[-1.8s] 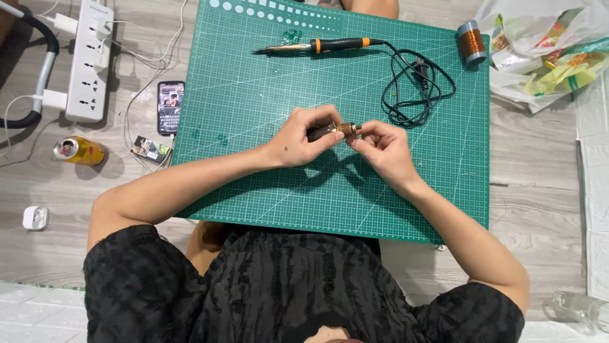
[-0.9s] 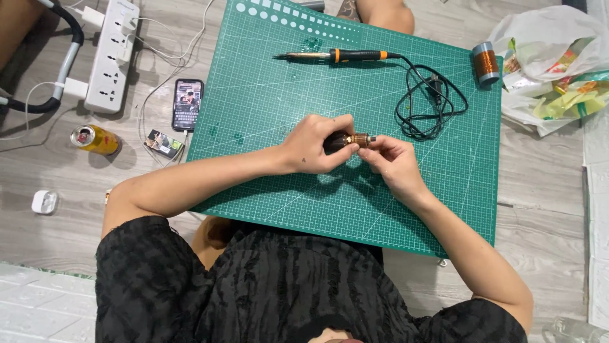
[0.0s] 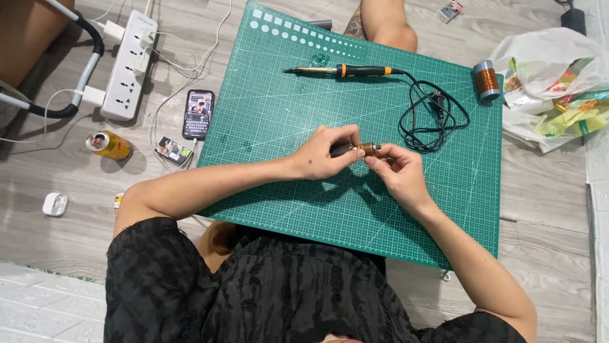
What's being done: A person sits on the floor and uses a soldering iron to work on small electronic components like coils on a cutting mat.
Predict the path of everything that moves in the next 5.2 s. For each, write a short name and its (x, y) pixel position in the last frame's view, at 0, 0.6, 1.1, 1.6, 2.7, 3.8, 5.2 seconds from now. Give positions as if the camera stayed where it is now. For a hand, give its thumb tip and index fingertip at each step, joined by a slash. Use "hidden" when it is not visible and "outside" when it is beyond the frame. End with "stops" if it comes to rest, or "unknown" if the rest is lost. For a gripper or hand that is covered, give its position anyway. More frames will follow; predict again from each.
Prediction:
small motor armature with copper coil: (360, 150) (361, 153) (357, 160) (355, 168) (355, 156) (357, 144) (360, 147)
left hand: (359, 152)/(355, 152) (361, 156)/(356, 160) (360, 162)/(355, 164) (359, 174)/(356, 165) (358, 162)/(361, 148) (360, 148)/(363, 137) (361, 149)/(361, 155)

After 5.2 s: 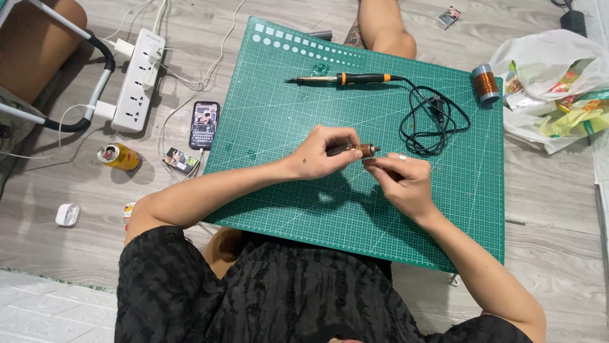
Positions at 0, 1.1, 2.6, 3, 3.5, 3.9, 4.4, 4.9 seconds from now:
small motor armature with copper coil: (358, 151) (351, 163) (354, 152) (353, 166) (356, 173) (356, 166) (356, 155) (355, 144)
left hand: (359, 152)/(359, 158) (351, 168)/(350, 154) (350, 155)/(351, 158) (354, 169)/(352, 169) (351, 179)/(353, 163) (353, 168)/(360, 152) (353, 156)/(357, 136) (357, 150)/(348, 147)

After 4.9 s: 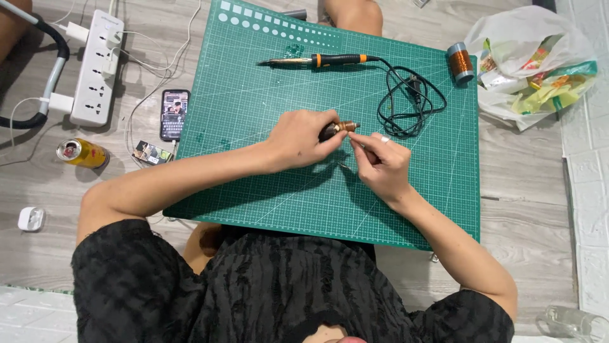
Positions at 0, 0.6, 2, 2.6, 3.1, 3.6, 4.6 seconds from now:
small motor armature with copper coil: (340, 128) (341, 129) (344, 124) (343, 124) (344, 126) (357, 138) (339, 127)
left hand: (343, 133)/(333, 131) (338, 126)/(334, 142) (345, 122)/(335, 138) (345, 122)/(334, 136) (346, 127)/(337, 140) (343, 147)/(342, 149) (339, 137)/(339, 132)
right hand: (353, 139)/(347, 136) (355, 139)/(348, 137) (359, 135)/(354, 137) (357, 137)/(352, 133) (364, 134)/(351, 130) (367, 134)/(360, 124) (355, 130)/(348, 124)

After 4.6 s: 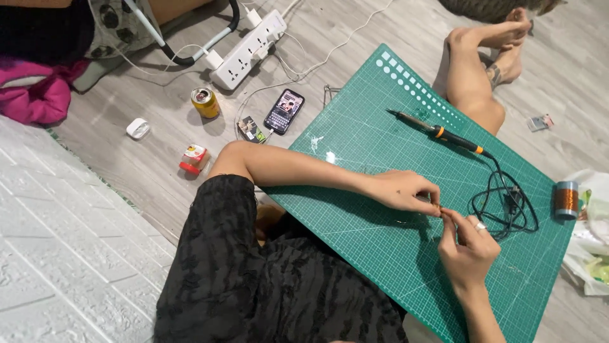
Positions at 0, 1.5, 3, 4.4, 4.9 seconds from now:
small motor armature with copper coil: (436, 209) (443, 206) (428, 229) (427, 223) (430, 218)
left hand: (435, 215)/(430, 212) (440, 206)/(438, 211) (432, 239)/(426, 230) (432, 234)/(430, 230) (436, 226)/(434, 221)
right hand: (447, 219)/(446, 210) (447, 218)/(444, 212) (445, 226)/(449, 231) (441, 232)/(449, 250) (448, 228)/(448, 224)

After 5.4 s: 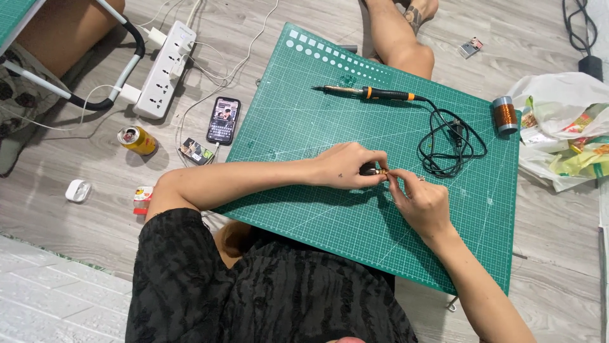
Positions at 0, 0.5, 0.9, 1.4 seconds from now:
small motor armature with copper coil: (375, 171) (377, 164) (383, 160) (383, 160)
left hand: (383, 179)/(380, 173) (384, 170)/(383, 167) (386, 160)/(385, 162) (385, 162)/(379, 167)

